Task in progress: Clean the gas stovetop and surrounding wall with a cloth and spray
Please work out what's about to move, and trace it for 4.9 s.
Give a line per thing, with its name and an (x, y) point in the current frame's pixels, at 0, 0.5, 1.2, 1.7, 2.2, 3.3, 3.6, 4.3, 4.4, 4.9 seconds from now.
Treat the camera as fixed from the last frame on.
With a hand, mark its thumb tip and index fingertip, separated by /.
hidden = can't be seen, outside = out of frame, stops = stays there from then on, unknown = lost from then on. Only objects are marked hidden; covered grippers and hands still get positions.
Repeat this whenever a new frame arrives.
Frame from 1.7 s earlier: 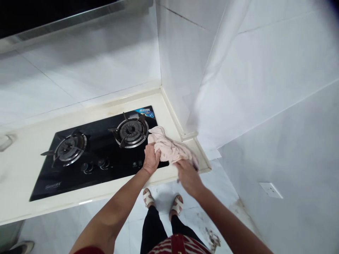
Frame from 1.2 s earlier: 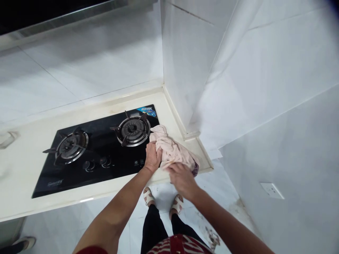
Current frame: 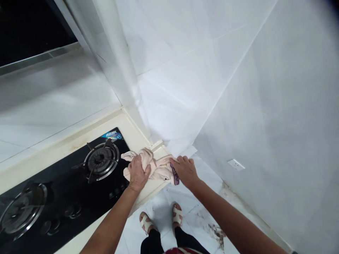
pale pink cloth: (152, 167) (155, 171) (155, 170) (156, 171) (145, 166) (155, 171) (154, 171) (154, 172) (154, 172) (157, 175)
left hand: (148, 166)/(143, 157) (150, 175)/(147, 163) (150, 175)/(146, 166) (149, 174)/(145, 165) (142, 168)/(141, 160) stops
right hand: (175, 166)/(171, 161) (180, 176)/(177, 170) (183, 169)/(182, 168) (180, 163)/(178, 165) unknown

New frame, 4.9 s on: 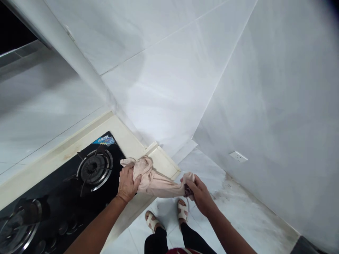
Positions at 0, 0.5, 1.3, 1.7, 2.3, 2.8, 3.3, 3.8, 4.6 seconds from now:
pale pink cloth: (154, 181) (151, 179) (152, 180) (148, 177) (146, 177) (133, 185) (133, 171) (146, 177) (152, 159)
left hand: (139, 175)/(137, 168) (141, 176)/(137, 168) (142, 176)/(139, 170) (141, 176)/(139, 170) (140, 177)/(139, 170) (114, 173)/(118, 171) (125, 153)/(122, 145) (148, 167)/(146, 157) (136, 164)/(138, 156)
right hand: (187, 178)/(184, 181) (182, 181)/(180, 186) (178, 170)/(179, 172) (171, 162)/(172, 163) (157, 160)/(157, 160) (155, 178)/(153, 180) (139, 187)/(142, 178) (154, 193)/(150, 187) (154, 162)/(154, 154)

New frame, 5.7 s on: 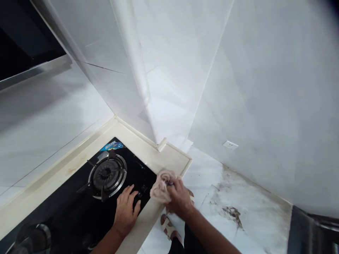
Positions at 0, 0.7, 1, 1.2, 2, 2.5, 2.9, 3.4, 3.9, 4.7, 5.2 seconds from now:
pale pink cloth: (163, 185) (184, 156) (181, 174) (181, 178) (174, 179) (172, 181) (171, 182) (172, 183) (172, 184) (162, 183) (162, 182)
left hand: (137, 201)/(138, 193) (145, 194)/(145, 186) (186, 182)/(183, 165) (185, 188)/(183, 172) (159, 183)/(159, 173) (159, 183)/(158, 173) (160, 184)/(159, 174) (160, 185)/(159, 175) (159, 185)/(159, 176) (153, 181)/(147, 172) (149, 179)/(149, 170)
right hand: (166, 194)/(166, 185) (180, 163)/(186, 157) (172, 180)/(174, 171) (184, 190)/(182, 185) (191, 163)/(193, 170) (190, 161)/(192, 166) (187, 163)/(188, 169) (187, 165)/(187, 160) (184, 167)/(183, 167) (154, 172)/(154, 161) (154, 172)/(152, 165)

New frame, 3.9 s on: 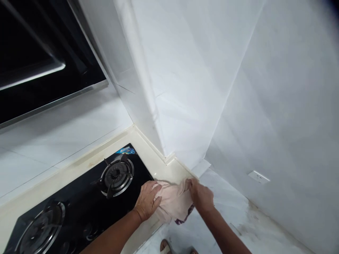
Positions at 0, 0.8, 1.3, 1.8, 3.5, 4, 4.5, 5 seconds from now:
pale pink cloth: (173, 200) (163, 197) (163, 195) (166, 191) (137, 195) (132, 201) (127, 207) (120, 215)
left hand: (159, 198)/(161, 188) (154, 191)/(151, 181) (151, 188)/(153, 180) (127, 220)/(132, 209) (123, 219)/(126, 208) outside/(106, 247) outside/(104, 234) (98, 223)/(94, 208)
right hand: (189, 186)/(189, 187) (157, 183)/(160, 172) (157, 183)/(157, 176) (158, 187)/(161, 174) (134, 208)/(134, 196) unknown

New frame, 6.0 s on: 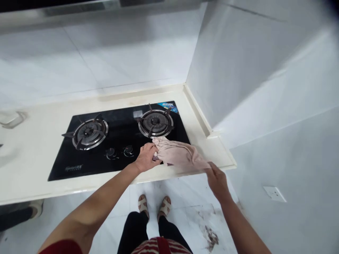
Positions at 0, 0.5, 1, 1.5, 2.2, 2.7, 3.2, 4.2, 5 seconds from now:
pale pink cloth: (179, 155) (172, 157) (178, 155) (180, 155) (174, 155) (181, 151) (176, 159) (117, 170) (115, 170)
left hand: (159, 160)/(159, 153) (168, 155)/(175, 147) (170, 155)/(174, 147) (170, 154)/(173, 146) (169, 152)/(172, 145) (169, 153)/(172, 144) (166, 159)/(164, 155) (106, 168)/(110, 162) (101, 168)/(106, 160)
right hand: (205, 167)/(201, 166) (160, 181)/(156, 177) (179, 178)/(176, 181) (190, 176)/(187, 178) (165, 180)/(163, 184) (208, 170)/(205, 172) (179, 178)/(176, 179) (118, 188)/(115, 185) (128, 187)/(126, 189)

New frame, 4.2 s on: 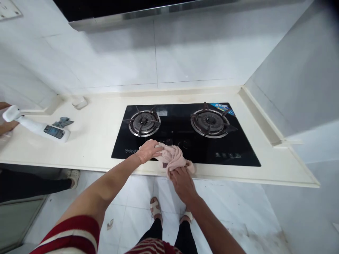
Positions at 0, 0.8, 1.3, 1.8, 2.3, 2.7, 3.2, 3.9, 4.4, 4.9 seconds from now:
pale pink cloth: (173, 158) (170, 158) (164, 157) (167, 157) (178, 159) (175, 157) (164, 156) (187, 163) (121, 155) (143, 164)
left hand: (162, 154)/(163, 149) (158, 153)/(160, 147) (158, 153)/(159, 147) (158, 154)/(160, 147) (157, 151)/(157, 144) (158, 154)/(157, 144) (157, 152)/(157, 144) (169, 160)/(170, 156) (107, 149)/(108, 146) (127, 164)/(125, 157)
right hand: (175, 175)/(171, 172) (186, 176)/(182, 177) (157, 175)/(155, 175) (159, 176)/(160, 177) (220, 172)/(223, 170) (208, 178)/(202, 170) (153, 175)/(148, 173) (203, 179)/(200, 179) (129, 173)/(127, 174) (174, 180)/(167, 174)

